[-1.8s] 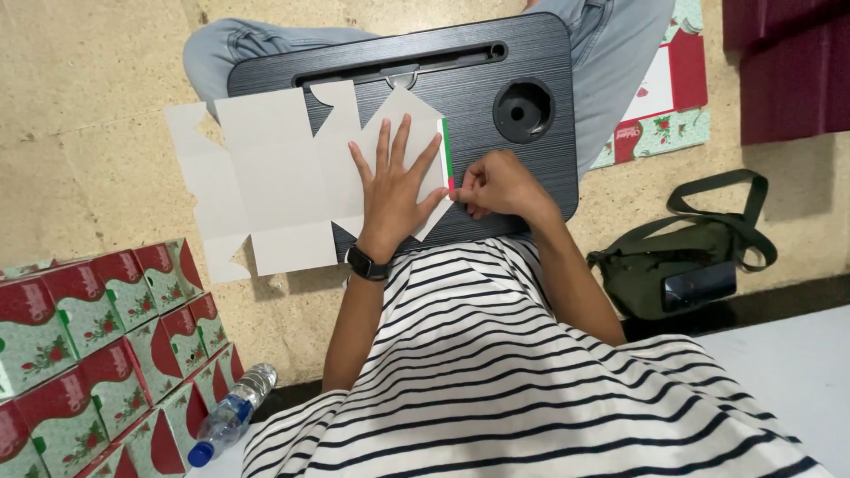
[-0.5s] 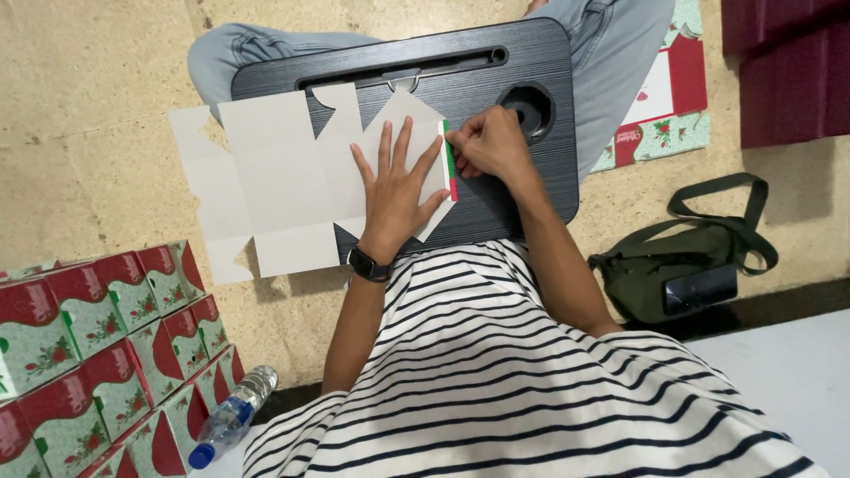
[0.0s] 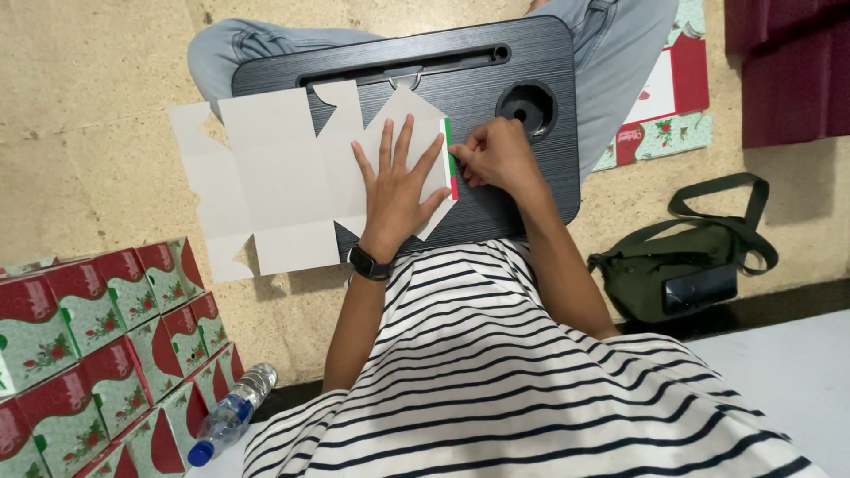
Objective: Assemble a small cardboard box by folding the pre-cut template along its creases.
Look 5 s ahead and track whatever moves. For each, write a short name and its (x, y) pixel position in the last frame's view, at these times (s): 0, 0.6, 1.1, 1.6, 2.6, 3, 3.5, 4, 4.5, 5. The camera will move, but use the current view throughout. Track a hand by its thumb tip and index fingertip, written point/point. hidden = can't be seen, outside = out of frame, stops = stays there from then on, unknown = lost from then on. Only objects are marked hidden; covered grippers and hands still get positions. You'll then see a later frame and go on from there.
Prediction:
red and green cardboard box template: (323, 179) (322, 178) (324, 178) (320, 181) (333, 178) (335, 178) (334, 178) (334, 178) (336, 179) (340, 175)
left hand: (450, 192)/(444, 139) (450, 191)/(446, 137) (451, 190)/(445, 136) (328, 183)/(297, 152) (263, 206)/(217, 192) (426, 250)/(431, 207) (430, 196)/(425, 193) (430, 192)/(421, 187) (426, 198)/(430, 188) (434, 206)/(415, 123)
right hand: (454, 151)/(462, 165) (459, 191)/(470, 202) (461, 217)/(471, 223) (461, 177)/(467, 179) (473, 163)/(479, 166) (459, 230)/(454, 202) (452, 190)/(454, 187) (448, 191)/(451, 188) (454, 193)/(452, 189) (448, 200)/(466, 103)

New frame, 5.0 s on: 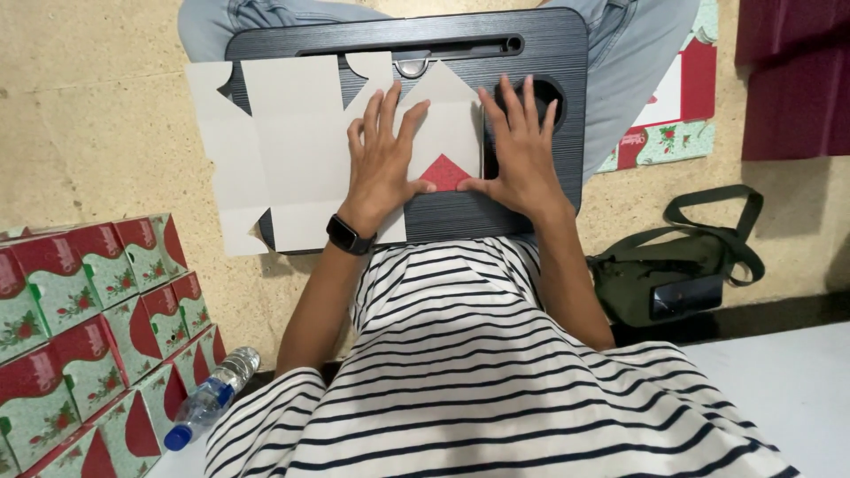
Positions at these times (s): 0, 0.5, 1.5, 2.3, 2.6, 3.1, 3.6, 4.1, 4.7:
red and green cardboard box template: (343, 155) (341, 155) (342, 158) (340, 156) (342, 156) (350, 148) (407, 139) stops
left hand: (439, 194)/(425, 105) (443, 202)/(419, 94) (433, 169)/(432, 124) (430, 167)/(430, 122) (434, 174)/(422, 120) (366, 195)/(377, 172) (445, 236)/(439, 167) (451, 192)/(440, 175) (440, 171)/(414, 124)
right hand: (453, 190)/(481, 89) (457, 194)/(468, 78) (432, 162)/(433, 110) (429, 158)/(462, 108) (469, 156)/(494, 114) (494, 142)/(505, 109) (561, 131)/(571, 127) (494, 170)/(489, 160) (460, 165)/(471, 160)

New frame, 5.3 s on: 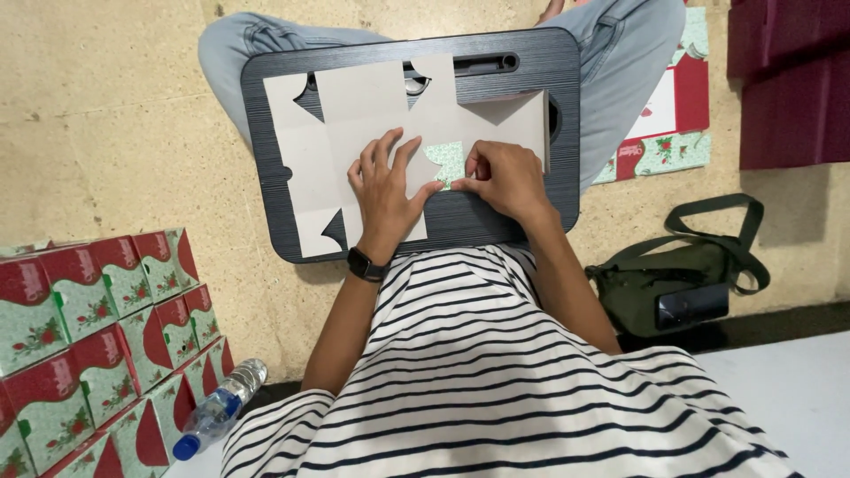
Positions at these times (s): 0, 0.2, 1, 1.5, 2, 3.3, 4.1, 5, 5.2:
red and green cardboard box template: (409, 153) (408, 151) (409, 150) (409, 150) (406, 156) (432, 157) (483, 145) stops
left hand: (442, 186)/(418, 143) (444, 186)/(420, 141) (427, 84)/(394, 34) (434, 170)/(453, 132) (450, 175)/(450, 135) (412, 252)/(415, 195) (440, 201)/(449, 175) (445, 177)/(425, 150) (422, 177)/(424, 147)
right hand: (457, 187)/(472, 176) (461, 183)/(472, 174) (456, 186)/(458, 173) (463, 184)/(460, 171) (455, 185)/(446, 117) (480, 188)/(473, 119) (498, 199)/(492, 172) (453, 183)/(476, 176) (465, 181)/(479, 172)

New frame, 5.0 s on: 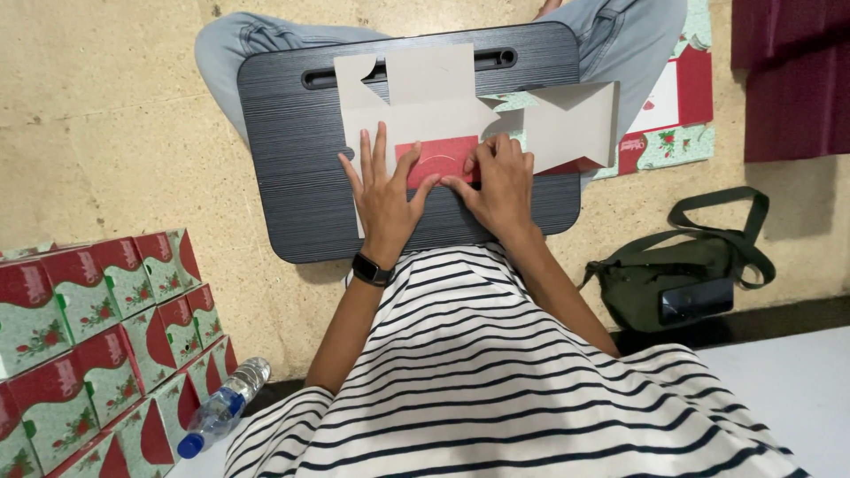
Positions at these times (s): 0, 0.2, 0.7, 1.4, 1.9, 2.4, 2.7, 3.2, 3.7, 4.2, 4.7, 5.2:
red and green cardboard box template: (477, 137) (476, 136) (475, 135) (477, 139) (478, 139) (479, 139) (476, 137) (474, 139) (474, 140) (498, 140) (505, 138) (506, 139)
left hand: (440, 176)/(419, 148) (417, 175)/(418, 145) (413, 174)/(419, 146) (424, 144)/(402, 103) (402, 110)/(372, 46) (425, 150)/(419, 145) (428, 152)/(416, 142) (427, 151)/(430, 118) (425, 152)/(430, 119) (391, 185)/(406, 164) (395, 235)/(413, 194) (402, 187)/(374, 146)
right hand: (448, 181)/(471, 174) (460, 178)/(474, 169) (462, 178)/(469, 167) (452, 185)/(473, 171) (442, 184)/(472, 172) (447, 188)/(483, 168) (442, 181)/(462, 122) (426, 160)/(425, 117) (427, 161)/(430, 109) (444, 163)/(451, 113) (463, 174)/(442, 136) (413, 190)/(445, 137)

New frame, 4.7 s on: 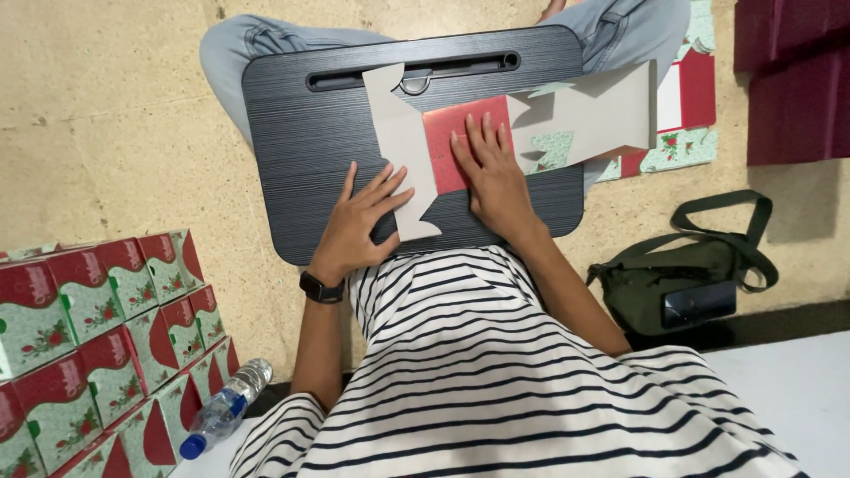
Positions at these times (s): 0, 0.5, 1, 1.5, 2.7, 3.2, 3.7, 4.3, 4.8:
red and green cardboard box template: (511, 137) (512, 138) (511, 134) (514, 133) (514, 133) (514, 133) (515, 134) (530, 129) (347, 46)
left hand: (400, 234)/(418, 193) (407, 186)/(379, 145) (413, 187)/(383, 154) (417, 174)/(370, 117) (406, 164)/(405, 147) (406, 164)/(405, 148) (413, 161)/(403, 133) (393, 132)/(401, 122) (276, 179)/(278, 181)
right hand: (468, 173)/(447, 135) (418, 189)/(450, 136) (415, 185)/(447, 134) (414, 186)/(449, 134) (415, 182)/(436, 124) (399, 163)/(414, 108) (414, 162)/(419, 110) (488, 210)/(470, 184) (487, 206)/(470, 192)

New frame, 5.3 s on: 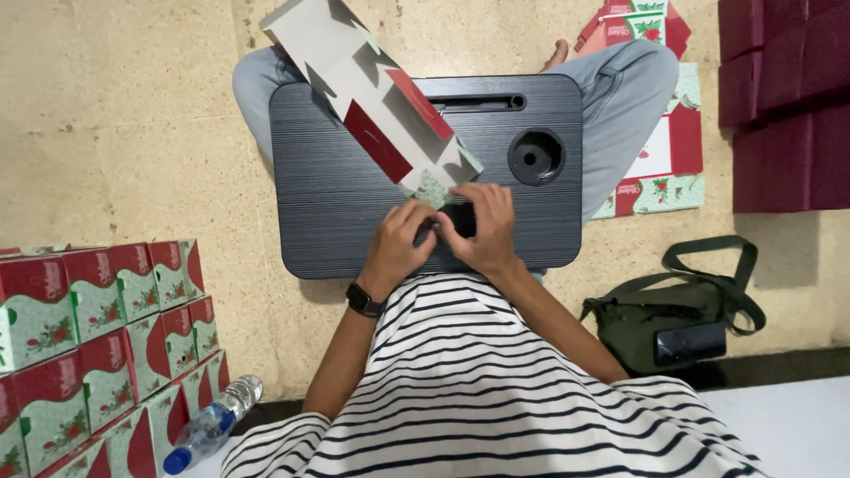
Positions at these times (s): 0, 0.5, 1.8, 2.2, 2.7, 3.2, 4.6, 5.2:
red and green cardboard box template: (371, 96) (378, 92) (360, 186) (369, 185) (373, 185) (376, 185) (393, 206) (364, 239)
left hand: (432, 231)/(436, 218) (371, 135)/(354, 100) (389, 212)/(397, 212) (400, 215)/(409, 214) (402, 218)/(412, 217) (408, 218)/(418, 219) (438, 257)/(437, 220) (437, 268)/(418, 209)
right hand: (439, 214)/(452, 189) (443, 209)/(451, 204) (467, 202)/(472, 197) (469, 204)/(472, 203) (462, 207)/(464, 207) (456, 210)/(457, 210) (485, 196)/(487, 188) (476, 213)/(471, 194)

